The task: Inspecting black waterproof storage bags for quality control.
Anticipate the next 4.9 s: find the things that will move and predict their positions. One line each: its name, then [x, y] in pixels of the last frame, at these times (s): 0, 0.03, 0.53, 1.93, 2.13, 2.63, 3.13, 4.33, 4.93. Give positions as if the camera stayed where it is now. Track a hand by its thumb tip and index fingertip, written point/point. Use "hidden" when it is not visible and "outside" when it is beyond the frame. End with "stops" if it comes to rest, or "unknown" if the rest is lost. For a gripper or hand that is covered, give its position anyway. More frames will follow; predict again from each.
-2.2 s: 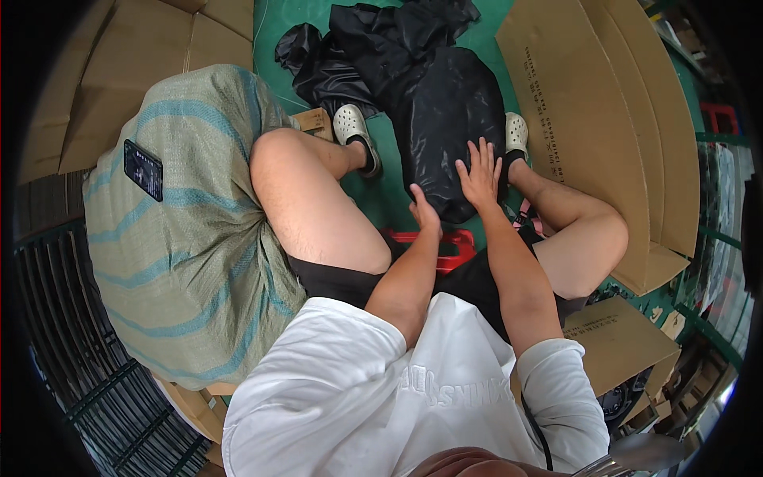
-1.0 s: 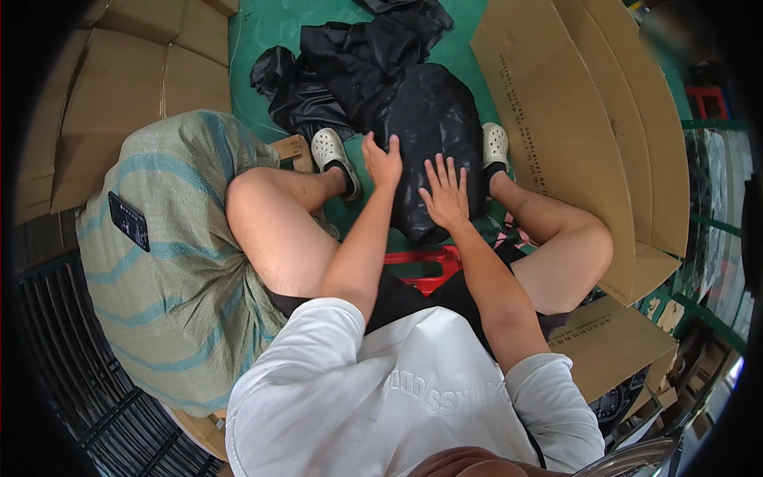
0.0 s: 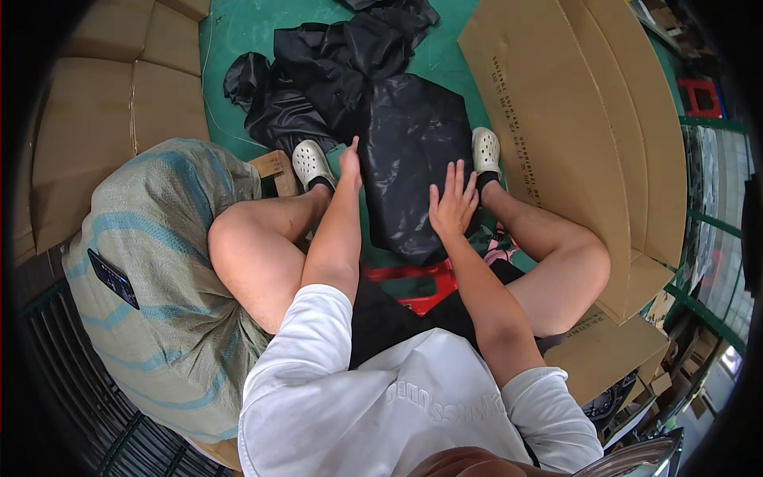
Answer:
black waterproof bag: [416, 161] [422, 163] [421, 165] [425, 185] stops
black waterproof bag: [334, 66] [334, 66] [334, 66] [334, 69] [334, 68] [328, 40] [341, 105] [365, 115] [395, 112]
left hand: [356, 137]/[366, 142] [359, 135]/[370, 141] [360, 131]/[371, 135] [351, 115]/[345, 119] [322, 90]/[320, 96] [260, 11]/[275, 6] [267, 53]/[302, 56] [309, 54]/[322, 76] [381, 106]/[353, 53]
right hand: [434, 188]/[450, 164] [440, 185]/[458, 163] [469, 116]/[466, 123] [413, 145]/[423, 129] [412, 142]/[421, 125] [417, 105]/[422, 79] [350, 205]/[359, 60] [378, 76]/[365, 77] [405, 45]/[385, 50]

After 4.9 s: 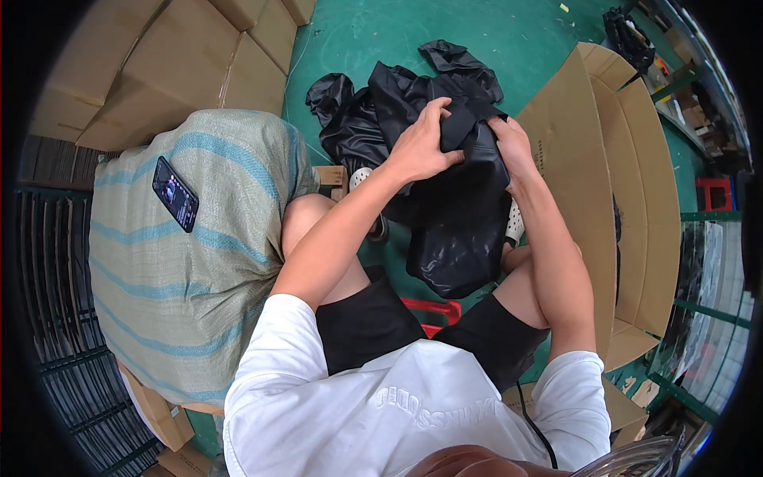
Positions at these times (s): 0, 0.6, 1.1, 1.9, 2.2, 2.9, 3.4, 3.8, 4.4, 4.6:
black waterproof bag: [459, 161] [449, 137] [448, 125] [489, 142] [477, 149] [461, 172] [486, 118] [449, 172] [447, 103] [447, 128]
left hand: [456, 151]/[447, 107] [400, 95]/[400, 85] [396, 88]/[394, 83] [505, 215]/[495, 199] [434, 109]/[433, 119] [451, 129]/[459, 115] [473, 178]/[491, 201] [360, 77]/[401, 75] [435, 151]/[455, 131] [438, 162]/[462, 143]
right hand: [486, 112]/[471, 112] [525, 111]/[524, 98] [518, 96]/[526, 106] [541, 106]/[527, 97] [530, 103]/[512, 103] [505, 116]/[490, 116] [559, 128]/[530, 112] [532, 223]/[528, 221] [513, 123]/[506, 126] [507, 113]/[493, 110]

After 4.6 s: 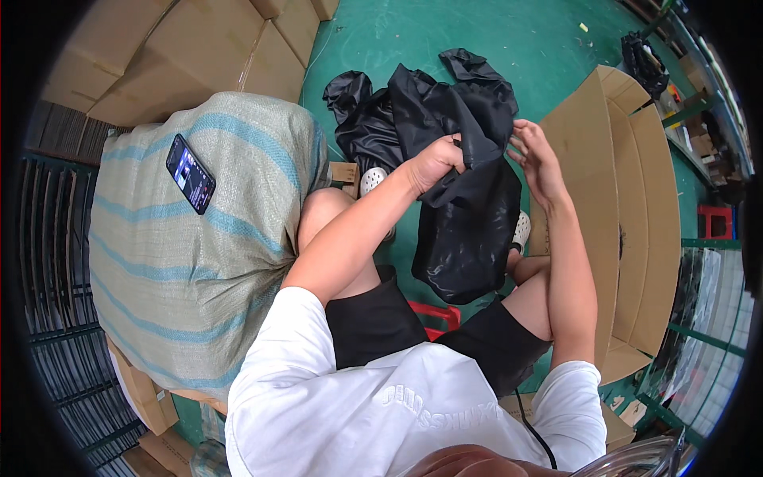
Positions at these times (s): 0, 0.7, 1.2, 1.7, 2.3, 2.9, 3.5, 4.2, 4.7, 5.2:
black waterproof bag: [475, 137] [462, 171] [460, 157] [482, 148] [473, 159] [498, 162] [486, 162] [495, 197] [505, 273] [476, 327]
left hand: [463, 169]/[487, 152] [433, 147]/[453, 146] [424, 115]/[440, 114] [454, 112]/[451, 119] [410, 76]/[427, 89] [408, 75]/[439, 88] [427, 107]/[437, 83] [484, 173]/[515, 145] [466, 287]/[527, 232] [431, 348]/[496, 278]
right hand: [530, 129]/[517, 124] [496, 133]/[467, 137] [497, 139]/[483, 127] [535, 123]/[526, 117] [534, 186]/[516, 162] [589, 144]/[571, 130] [571, 197]/[538, 160] [560, 139]/[543, 140] [578, 212]/[556, 211] [542, 320]/[528, 294]

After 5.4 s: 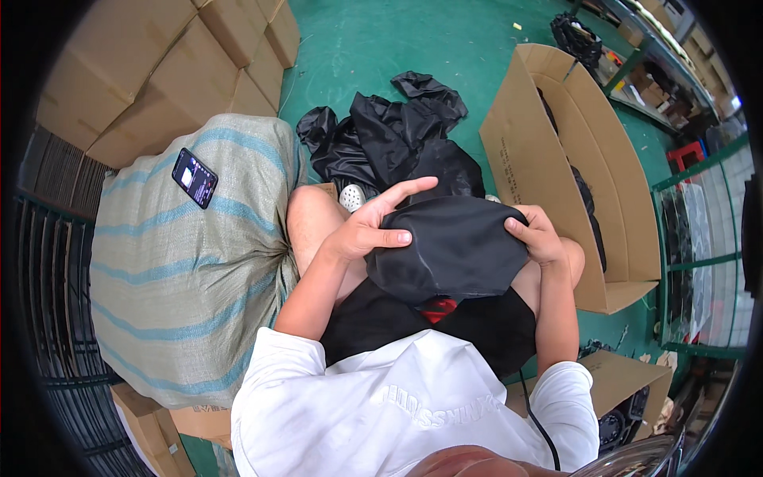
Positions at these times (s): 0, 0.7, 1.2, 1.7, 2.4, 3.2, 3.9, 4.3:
black waterproof bag: [449, 248] [473, 391] [457, 208] [444, 189] [444, 208] [444, 212] [433, 214] [471, 209]
left hand: [414, 244]/[432, 180] [401, 351]/[378, 337] [421, 149]/[427, 156] [416, 146]/[418, 154] [414, 169]/[408, 176] [402, 226]/[396, 233] [382, 245]/[387, 253] [418, 244]/[418, 257]
right hand: [506, 222]/[494, 224] [528, 364]/[529, 343] [497, 170]/[496, 181] [464, 145]/[463, 153] [471, 169]/[474, 173] [490, 224]/[488, 226] [485, 249]/[486, 247] [503, 271]/[503, 275]

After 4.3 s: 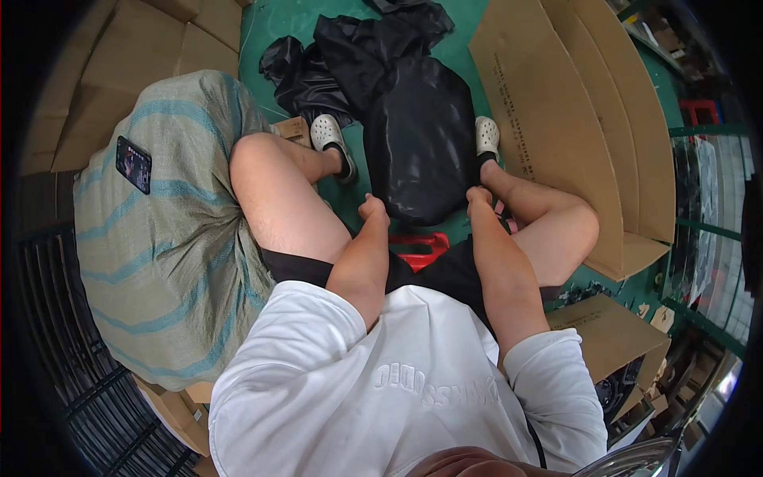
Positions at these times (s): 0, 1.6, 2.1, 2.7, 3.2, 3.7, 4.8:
black waterproof bag: [420, 141] [394, 162] [409, 193] stops
black waterproof bag: [312, 89] [312, 89] [312, 89] [275, 103] [274, 45] [290, 54] [305, 54]
left hand: [369, 189]/[372, 202] [335, 161]/[337, 165] [304, 157]/[297, 173] [297, 145]/[300, 150] [257, 57]/[259, 59] [349, 100]/[344, 104] [345, 89]/[343, 89]
right hand: [469, 198]/[470, 202] [378, 171]/[384, 147] [382, 178]/[388, 153] [387, 182]/[393, 156] [383, 181]/[389, 154] [381, 181]/[388, 155] unknown

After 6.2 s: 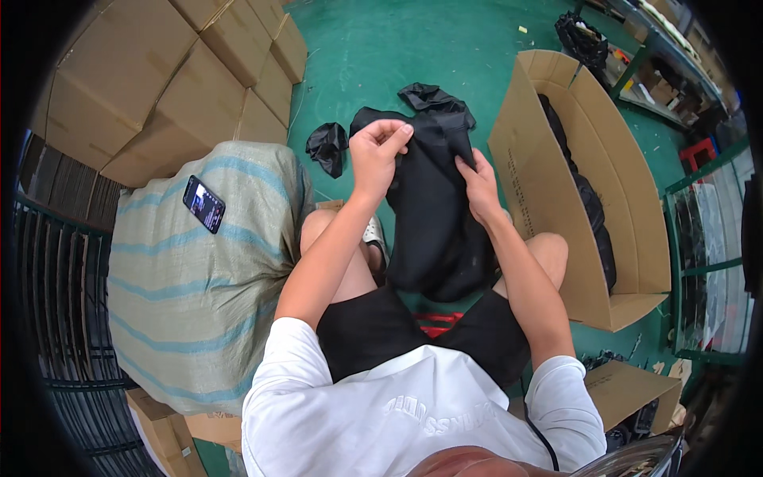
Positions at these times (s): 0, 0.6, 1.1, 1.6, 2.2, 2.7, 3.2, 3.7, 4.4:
black waterproof bag: [427, 203] [440, 177] [444, 187] [432, 190] [420, 189] [421, 190] [431, 177] [431, 176] [391, 164]
left hand: [408, 128]/[408, 130] [424, 121]/[427, 108] [446, 144]/[463, 127] [426, 144]/[434, 139] [418, 139]/[422, 136] [416, 137]/[411, 161] [398, 136]/[409, 146] [395, 128]/[407, 134] [322, 113]/[340, 110]
right hand: [456, 156]/[452, 151] [473, 126]/[457, 124] [487, 128]/[457, 126] [466, 141]/[448, 135] [444, 150]/[437, 132] [429, 156]/[426, 156] [462, 130]/[444, 141] [479, 128]/[460, 132] [437, 157]/[430, 160]

